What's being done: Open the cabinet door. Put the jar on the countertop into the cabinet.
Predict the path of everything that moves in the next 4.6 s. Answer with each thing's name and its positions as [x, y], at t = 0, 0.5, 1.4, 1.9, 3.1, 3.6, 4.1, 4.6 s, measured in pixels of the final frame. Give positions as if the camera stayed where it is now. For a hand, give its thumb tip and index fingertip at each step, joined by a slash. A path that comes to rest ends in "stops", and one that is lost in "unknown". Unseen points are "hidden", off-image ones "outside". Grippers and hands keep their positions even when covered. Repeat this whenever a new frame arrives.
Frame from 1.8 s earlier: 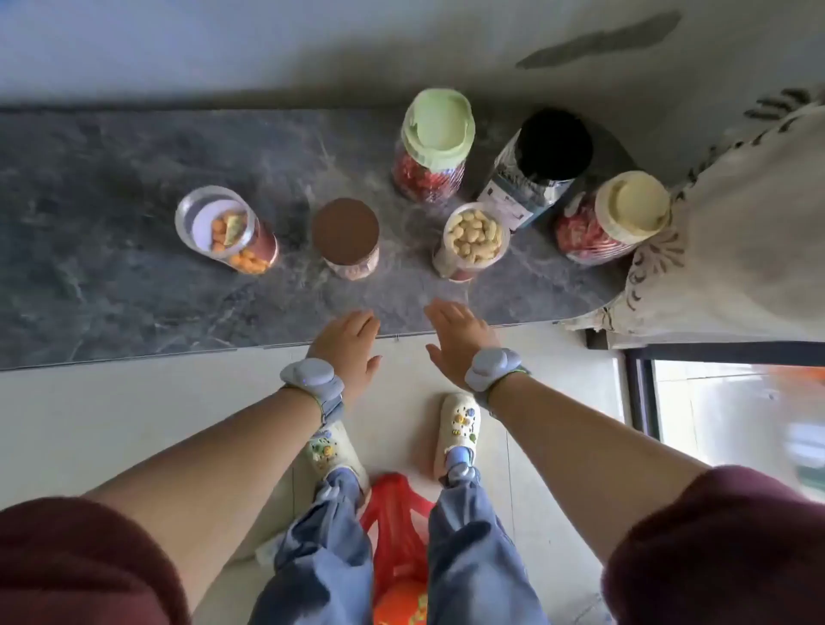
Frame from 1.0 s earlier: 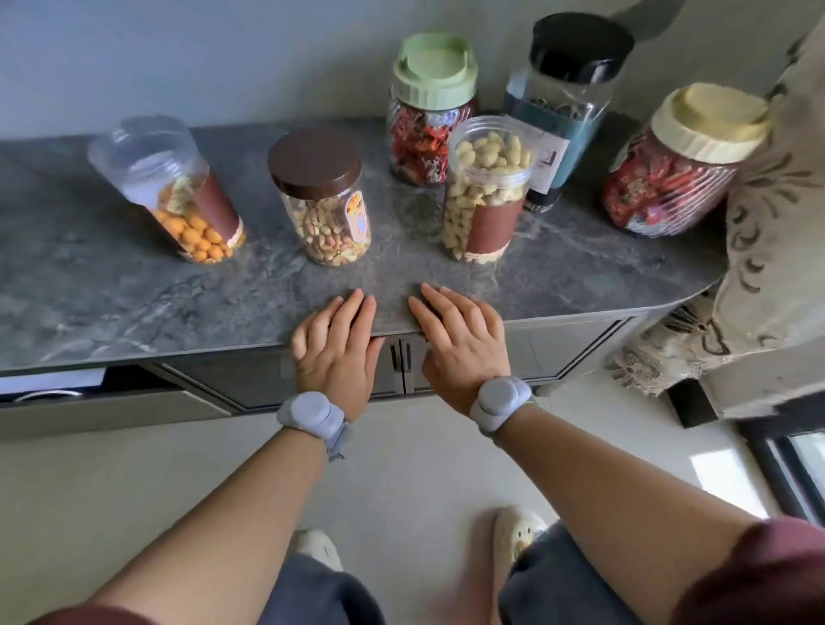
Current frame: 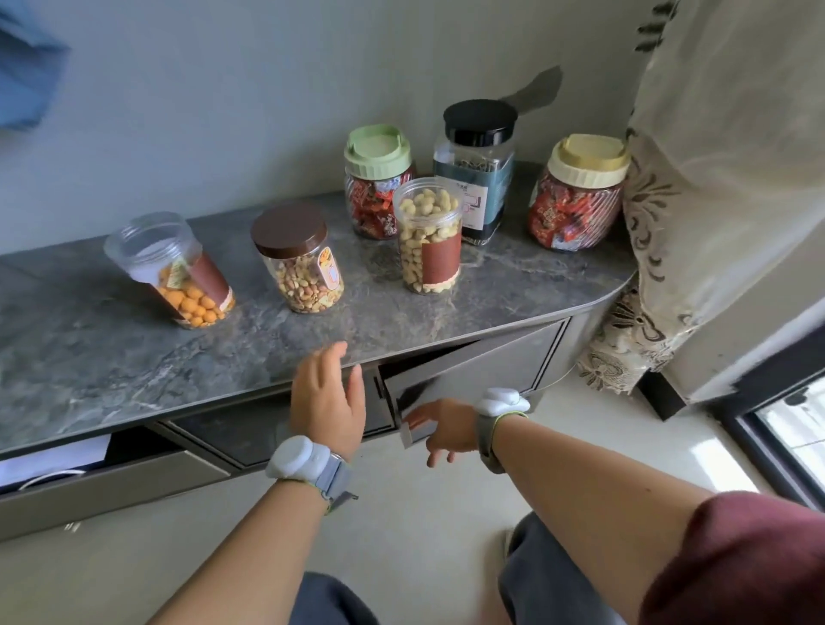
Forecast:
grey-framed glass cabinet door: [477, 378] [495, 405] [592, 428] [589, 397] stops
grey-framed glass cabinet door: [264, 425] [264, 425] [264, 425] [264, 425] [288, 454] [276, 493] [206, 537] [173, 499]
left hand: [354, 365]/[346, 350] [446, 429]/[443, 465] [447, 404]/[438, 339] [362, 377]/[346, 345] [300, 412]/[308, 430] [283, 481]/[279, 487] [160, 548]/[125, 530] [218, 443]/[166, 422]
right hand: [438, 447]/[405, 427] [511, 366]/[502, 402] [612, 420]/[607, 414] [488, 375]/[475, 371] [379, 481]/[384, 452] [348, 407]/[307, 354] [346, 441]/[325, 421] [342, 322]/[345, 282]

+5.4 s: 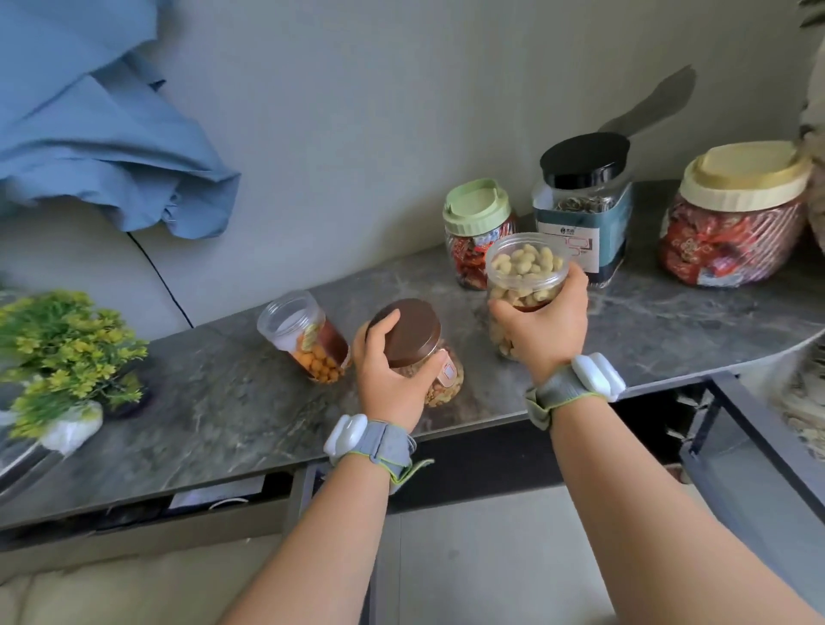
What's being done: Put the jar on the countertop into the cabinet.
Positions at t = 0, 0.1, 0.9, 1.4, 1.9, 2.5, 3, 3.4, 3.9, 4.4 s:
brown-lidded jar of nuts: [418, 352] [423, 380] [389, 505] [390, 464] [391, 464] [385, 442] [382, 442] [367, 462] stops
clear jar of pale nuts: [523, 291] [510, 295] [471, 506] [445, 448] [441, 440] [431, 424] [429, 419] [415, 445] stops
left hand: [444, 355]/[404, 311] [448, 388]/[409, 335] [404, 558]/[361, 478] [412, 474]/[358, 460] [374, 480]/[387, 485] [382, 473]/[369, 449] [388, 454]/[378, 438] [368, 464]/[374, 459] [331, 405]/[286, 394] [331, 339]/[309, 347]
right hand: [491, 297]/[545, 258] [475, 305]/[533, 257] [462, 542]/[467, 466] [430, 472]/[457, 423] [453, 469]/[460, 427] [436, 462]/[449, 426] [444, 471]/[444, 426] [425, 483]/[421, 452] [389, 414]/[397, 372] [387, 413]/[396, 368]

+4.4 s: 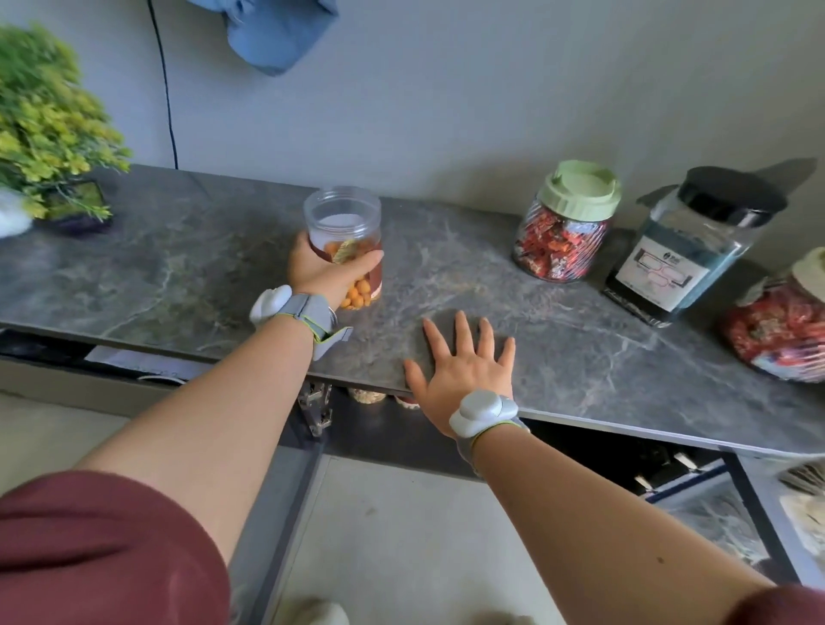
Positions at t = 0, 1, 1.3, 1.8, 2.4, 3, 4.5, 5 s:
clear jar of orange snacks: [346, 247] [484, 311] [485, 311] [358, 418] [362, 456] [366, 410] [354, 398] [354, 395]
black-lidded jar with teal label: [685, 249] [681, 248] [661, 239] [544, 409] [441, 482] [423, 430] [407, 408] [406, 406]
left hand: [384, 255]/[345, 253] [524, 338]/[477, 298] [523, 339]/[476, 305] [401, 462]/[368, 392] [388, 496]/[359, 434] [363, 436]/[344, 421] [353, 382]/[337, 404] [359, 382]/[347, 401]
right hand: [409, 359]/[429, 317] [677, 225]/[779, 183] [632, 271]/[719, 210] [549, 479]/[660, 321] [410, 501]/[450, 430] [410, 453]/[451, 402] [420, 407]/[426, 408] [422, 424]/[431, 404]

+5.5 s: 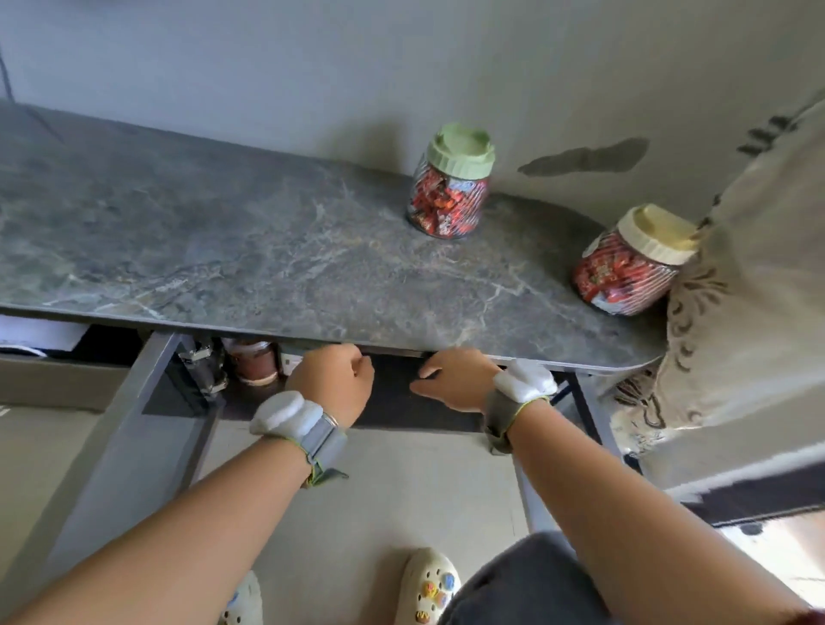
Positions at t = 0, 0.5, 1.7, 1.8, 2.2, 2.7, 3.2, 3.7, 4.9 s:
yellow-lidded candy jar: [634, 260] [618, 262] [491, 293] [444, 328] [399, 421] [397, 379] [393, 355] [385, 354] [386, 367]
left hand: [360, 355]/[352, 380] [482, 318]/[470, 287] unknown
right hand: [411, 382]/[424, 387] [650, 245]/[722, 222] [532, 338]/[608, 251] [482, 392]/[548, 289] [381, 466]/[412, 398] [387, 425]/[417, 374] [391, 376]/[416, 348] [396, 394]/[416, 363] [460, 299]/[468, 264]

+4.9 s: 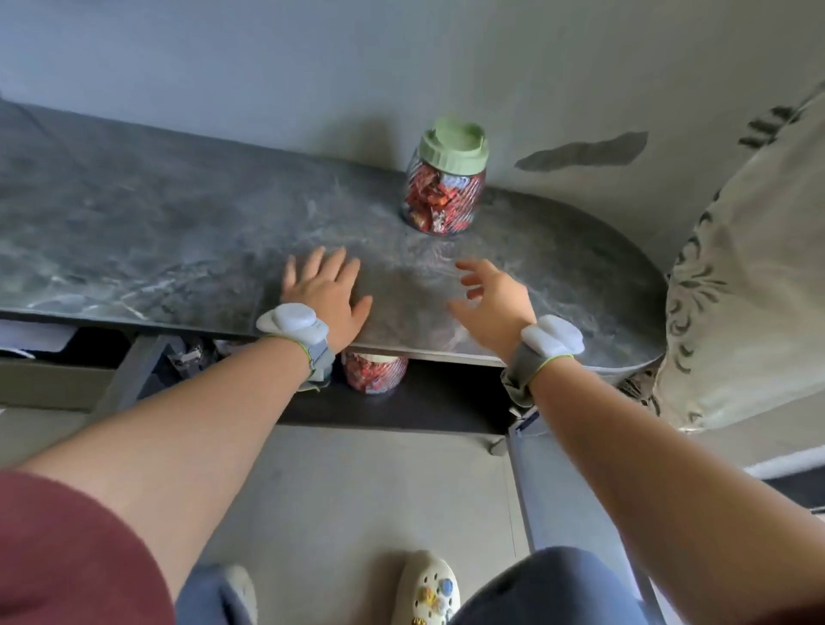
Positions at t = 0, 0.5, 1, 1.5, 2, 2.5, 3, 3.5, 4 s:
green-lidded candy jar: [445, 178] [444, 178] [454, 205] [445, 386] [461, 432] [454, 395] [447, 394] [442, 380] [448, 377]
left hand: [369, 297]/[355, 265] [370, 293]/[350, 257] [367, 293]/[348, 260] [396, 344]/[431, 365] [433, 395]/[449, 409] [417, 358]/[415, 362] [407, 383]/[413, 383] [407, 384]/[412, 370] [432, 386]/[419, 356]
right hand: [446, 301]/[455, 265] [411, 157]/[493, 147] [439, 176]/[496, 170] [450, 424]/[509, 332] [466, 470]/[479, 411] [452, 411]/[486, 372] [445, 407]/[473, 378] [464, 413]/[474, 379] [459, 415]/[479, 374]

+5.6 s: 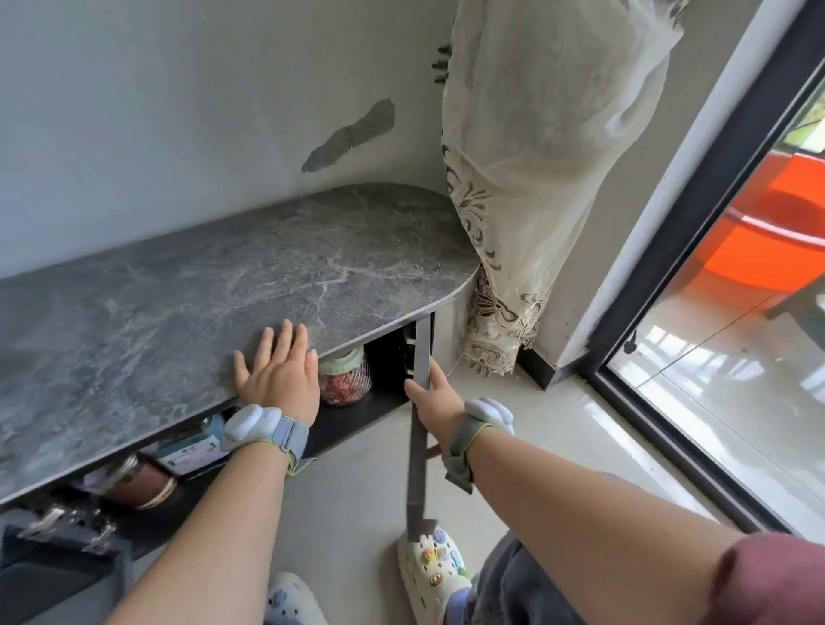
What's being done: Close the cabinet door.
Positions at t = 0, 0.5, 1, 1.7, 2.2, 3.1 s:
grey-framed glass cabinet door: [420, 425] [364, 393] [362, 381] stops
grey-framed glass cabinet door: [58, 580] [58, 580] [58, 580] outside [116, 615] [138, 488]
left hand: [306, 352]/[298, 326] [291, 374]/[291, 343] [289, 372]/[289, 345] [32, 565]/outside [57, 561]/[31, 565] [151, 394]/[155, 456]
right hand: [404, 382]/[426, 357] [380, 318]/[396, 349] [364, 333]/[385, 339] [223, 428]/[216, 367] [236, 438]/[213, 366] [273, 354]/[290, 326]

